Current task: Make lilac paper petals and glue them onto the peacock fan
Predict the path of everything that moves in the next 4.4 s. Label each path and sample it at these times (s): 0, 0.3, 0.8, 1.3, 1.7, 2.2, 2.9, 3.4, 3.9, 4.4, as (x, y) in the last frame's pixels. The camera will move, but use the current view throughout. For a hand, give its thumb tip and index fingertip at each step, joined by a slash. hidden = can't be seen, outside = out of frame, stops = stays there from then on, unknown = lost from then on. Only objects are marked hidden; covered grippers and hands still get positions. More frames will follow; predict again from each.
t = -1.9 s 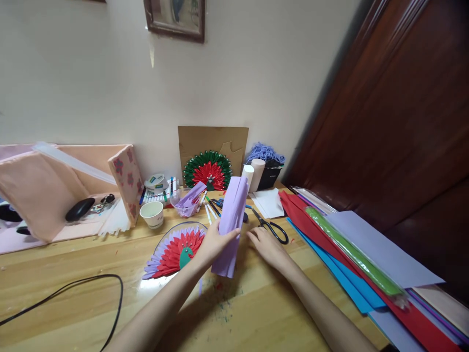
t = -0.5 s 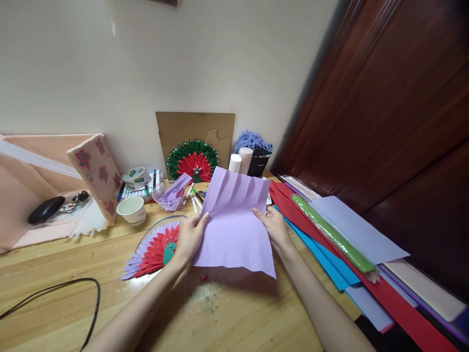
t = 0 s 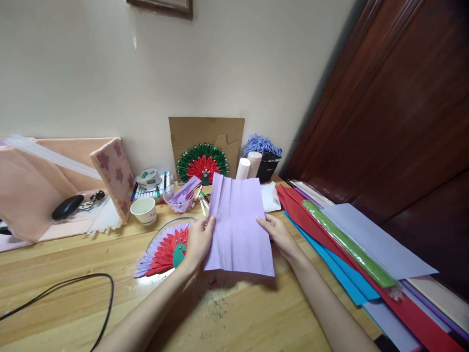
large lilac crepe paper sheet: (239, 225) (240, 220) (229, 207) stops
small lilac crepe paper piece: (185, 194) (185, 194) (197, 176) (241, 223) (238, 229) (230, 258) (234, 228) (237, 226) (239, 231) (230, 213)
left hand: (217, 218)/(217, 229) (213, 206)/(213, 205) (196, 178)/(198, 178) (236, 233)/(242, 234) (239, 221)/(237, 228) (241, 226)/(240, 222) (220, 203)/(214, 194) (244, 216)/(239, 223) (242, 219)/(237, 215) (222, 205)/(221, 210)
right hand: (256, 219)/(252, 219) (255, 215)/(259, 221) (261, 207)/(258, 211) (243, 228)/(252, 234) (238, 239)/(251, 242) (242, 275)/(247, 269) (242, 231)/(247, 230) (244, 229)/(242, 226) (251, 220)/(255, 221) (266, 226)/(268, 220)

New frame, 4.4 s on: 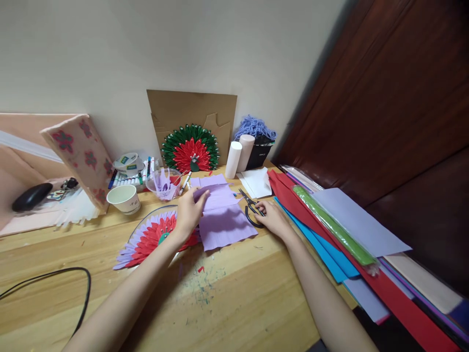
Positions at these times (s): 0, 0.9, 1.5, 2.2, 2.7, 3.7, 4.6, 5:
small lilac crepe paper piece: (218, 200) (208, 190) (209, 193) (212, 202) (213, 204) (215, 199) (267, 191) (241, 201)
black scissors: (252, 208) (231, 231) (231, 229) (233, 229) (232, 230) (236, 229) (302, 196) (267, 207)
left hand: (209, 192)/(208, 197) (197, 184)/(197, 185) (202, 186)/(201, 190) (209, 192)/(206, 196) (211, 193)/(209, 195) (216, 199)/(214, 198) (229, 208)/(230, 208) (165, 176)/(167, 172)
right hand: (256, 212)/(258, 206) (244, 216)/(223, 237) (234, 219)/(228, 235) (239, 218)/(228, 234) (245, 216)/(226, 235) (240, 216)/(228, 232) (279, 192)/(280, 200) (252, 201)/(259, 210)

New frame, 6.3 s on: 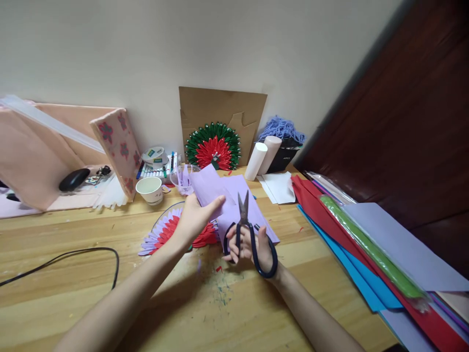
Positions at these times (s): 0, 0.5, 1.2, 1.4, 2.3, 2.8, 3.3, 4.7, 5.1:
small lilac crepe paper piece: (213, 194) (216, 198) (214, 198) (217, 199) (213, 193) (214, 193) (213, 191) (221, 188) (224, 192)
black scissors: (247, 235) (240, 243) stops
left hand: (226, 196)/(222, 192) (230, 202)/(226, 199) (229, 202)/(225, 198) (230, 203)/(226, 199) (225, 200)/(220, 196) (226, 203)/(222, 200) (223, 201)/(220, 201) (222, 200)/(219, 199) (225, 206)/(216, 210)
right hand: (264, 224)/(232, 237) (255, 237)/(223, 248) (258, 240)/(224, 249) (257, 239)/(225, 249) (248, 248)/(231, 252) (251, 247)/(230, 253) (243, 247)/(233, 252) (248, 248)/(230, 255) (250, 247)/(229, 255)

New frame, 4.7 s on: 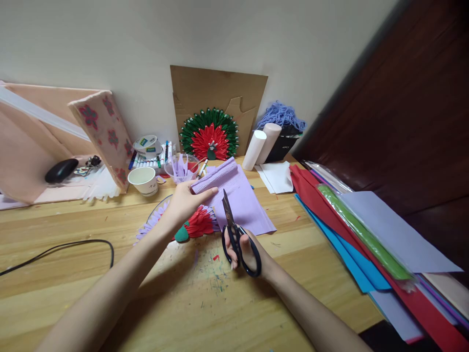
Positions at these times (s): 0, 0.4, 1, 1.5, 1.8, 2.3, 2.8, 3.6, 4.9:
small lilac crepe paper piece: (217, 178) (220, 182) (221, 192) (224, 196) (225, 193) (226, 193) (231, 200) (229, 206) (226, 210)
left hand: (219, 189)/(216, 189) (221, 196)/(212, 201) (216, 189)/(210, 196) (218, 189)/(211, 196) (220, 188)/(212, 193) (226, 192)/(215, 190) (225, 198)/(217, 206) (224, 199)/(215, 207) (224, 205)/(219, 209)
right hand: (245, 238)/(226, 245) (247, 237)/(226, 244) (241, 246)/(227, 248) (248, 247)/(226, 251) (244, 247)/(226, 252) (246, 240)/(228, 245) (253, 239)/(225, 247) (251, 242)/(227, 246) (257, 241)/(225, 243)

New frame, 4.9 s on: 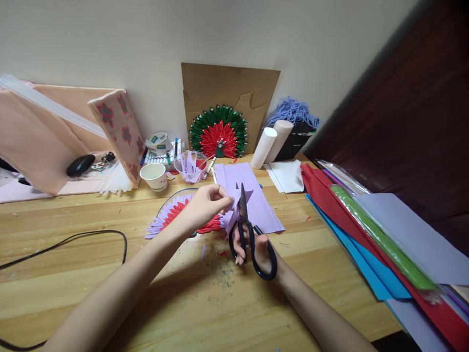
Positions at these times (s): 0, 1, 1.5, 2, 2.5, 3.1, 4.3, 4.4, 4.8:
small lilac crepe paper piece: (234, 206) (232, 195) (242, 209) (234, 208) (233, 202) (234, 201) (220, 185) (222, 185) (226, 193)
black scissors: (246, 233) (266, 216) (268, 219) (254, 225) (244, 230) (244, 230) (241, 232) stops
left hand: (232, 201)/(228, 205) (235, 195)/(232, 197) (250, 213)/(246, 218) (239, 213)/(238, 214) (234, 205)/(233, 210) (237, 204)/(233, 209) (222, 185)/(218, 192) (225, 185)/(219, 192) (231, 191)/(227, 197)
right hand: (266, 238)/(232, 239) (265, 208)/(247, 215) (248, 215)/(249, 219) (258, 212)/(237, 231) (254, 221)/(232, 239) (251, 227)/(233, 239) (239, 232)/(233, 239) (239, 232)/(233, 239) (250, 232)/(231, 243)

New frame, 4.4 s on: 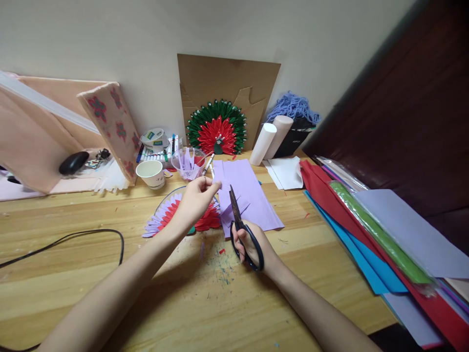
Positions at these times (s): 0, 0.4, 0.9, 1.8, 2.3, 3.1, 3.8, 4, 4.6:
small lilac crepe paper piece: (221, 182) (225, 190) (229, 196) (225, 192) (229, 197) (230, 198) (232, 200) (231, 199) (223, 189)
left hand: (223, 182)/(217, 190) (230, 188)/(226, 194) (233, 195)/(228, 202) (225, 188)/(224, 199) (232, 194)/(227, 201) (235, 196)/(230, 202) (234, 200)/(232, 202) (234, 200)/(231, 202) (226, 188)/(223, 194)
right hand: (238, 230)/(232, 237) (249, 230)/(230, 241) (252, 228)/(232, 239) (239, 231)/(232, 238) (258, 228)/(229, 241) (245, 228)/(233, 239) (251, 226)/(233, 238) (248, 225)/(233, 237) (241, 227)/(233, 236)

